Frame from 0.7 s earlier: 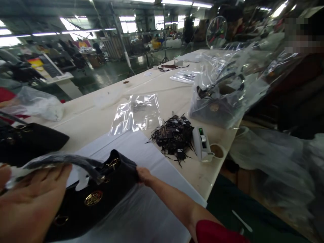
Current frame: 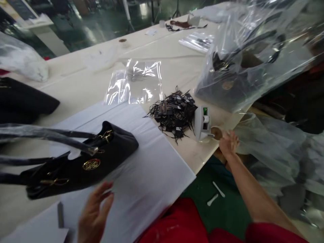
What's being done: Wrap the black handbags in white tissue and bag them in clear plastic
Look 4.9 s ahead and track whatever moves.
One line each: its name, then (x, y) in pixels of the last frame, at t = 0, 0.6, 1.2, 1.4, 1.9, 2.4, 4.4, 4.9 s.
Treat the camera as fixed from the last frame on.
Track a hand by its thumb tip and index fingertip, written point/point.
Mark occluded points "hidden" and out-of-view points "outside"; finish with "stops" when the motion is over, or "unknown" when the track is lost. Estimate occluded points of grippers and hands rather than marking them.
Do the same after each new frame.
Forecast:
white tissue sheet: (132, 186) (132, 186) (126, 184) (115, 190) (103, 176) (97, 171) (113, 148) hidden
left hand: (108, 200)/(103, 185) (127, 229)/(124, 212) (128, 216)/(133, 215) (100, 214)/(109, 206) (77, 190)/(77, 182) (74, 165)/(79, 170) unknown
right hand: (222, 139)/(220, 135) (159, 211)/(149, 201) (153, 197)/(146, 192) (133, 190)/(127, 190) (104, 152)/(100, 153) (44, 163)/(33, 122) (116, 124)/(116, 122) unknown

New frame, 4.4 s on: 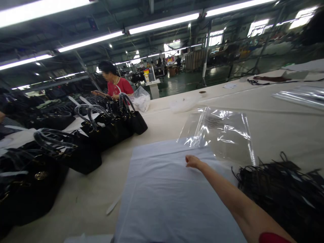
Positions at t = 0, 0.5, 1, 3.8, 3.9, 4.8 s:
white tissue sheet: (172, 192) hidden hidden hidden outside outside

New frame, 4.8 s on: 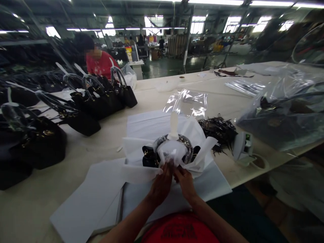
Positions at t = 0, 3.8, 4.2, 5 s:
black handbag with gold emblem: (170, 157) (168, 142) stops
white tissue sheet: (175, 152) (171, 144) stops
black hang tag with string: hidden (237, 138) (227, 148) hidden
right hand: (173, 167)/(174, 175) (236, 134)/(238, 136) (226, 141)/(224, 145) (205, 156)/(198, 153)

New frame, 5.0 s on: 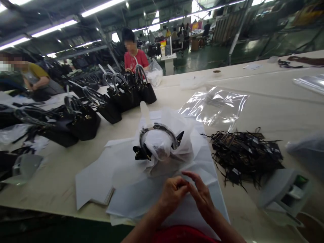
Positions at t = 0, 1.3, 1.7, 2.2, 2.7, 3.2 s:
black hang tag with string: hidden (149, 160) (150, 160) (159, 174) (155, 186) (158, 175)
left hand: (189, 186)/(187, 191) (147, 156)/(152, 155) (143, 157)/(146, 160) (148, 174)/(150, 179) (147, 174)/(150, 178) (148, 180)/(144, 184)
right hand: (189, 184)/(185, 176) (151, 157)/(151, 159) (151, 159)/(153, 161) (152, 161)/(152, 163) (155, 180)/(158, 171) (155, 177)/(156, 175)

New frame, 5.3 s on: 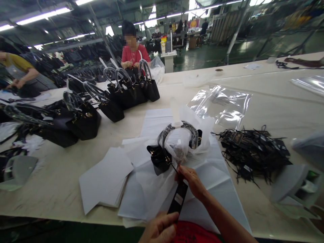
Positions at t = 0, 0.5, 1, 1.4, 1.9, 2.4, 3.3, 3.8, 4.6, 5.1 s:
black handbag with gold emblem: (173, 151) (173, 151) (173, 151) (175, 150) (173, 143) (165, 142) (164, 147) stops
white tissue sheet: (177, 154) (177, 154) (177, 154) (179, 153) (179, 147) (157, 146) (167, 148) (173, 150) stops
black hang tag with string: (178, 198) (182, 198) (175, 181) (174, 172) hidden hidden hidden hidden hidden hidden
white paper sheet: (105, 179) (105, 179) (105, 179) (105, 179) (105, 179) (105, 179) (105, 179) (105, 179) (93, 175) (66, 174)
left hand: (173, 227)/(180, 215) (160, 177)/(162, 176) (153, 161)/(149, 151) (186, 131)/(177, 131) (182, 125)/(173, 124) (159, 187)/(162, 191) unknown
right hand: (179, 167)/(177, 180) (176, 176)/(179, 182) (174, 170)/(175, 172) (176, 183)/(173, 180) (167, 172)/(164, 170) (177, 169)/(176, 164) (232, 209)/(231, 214) unknown

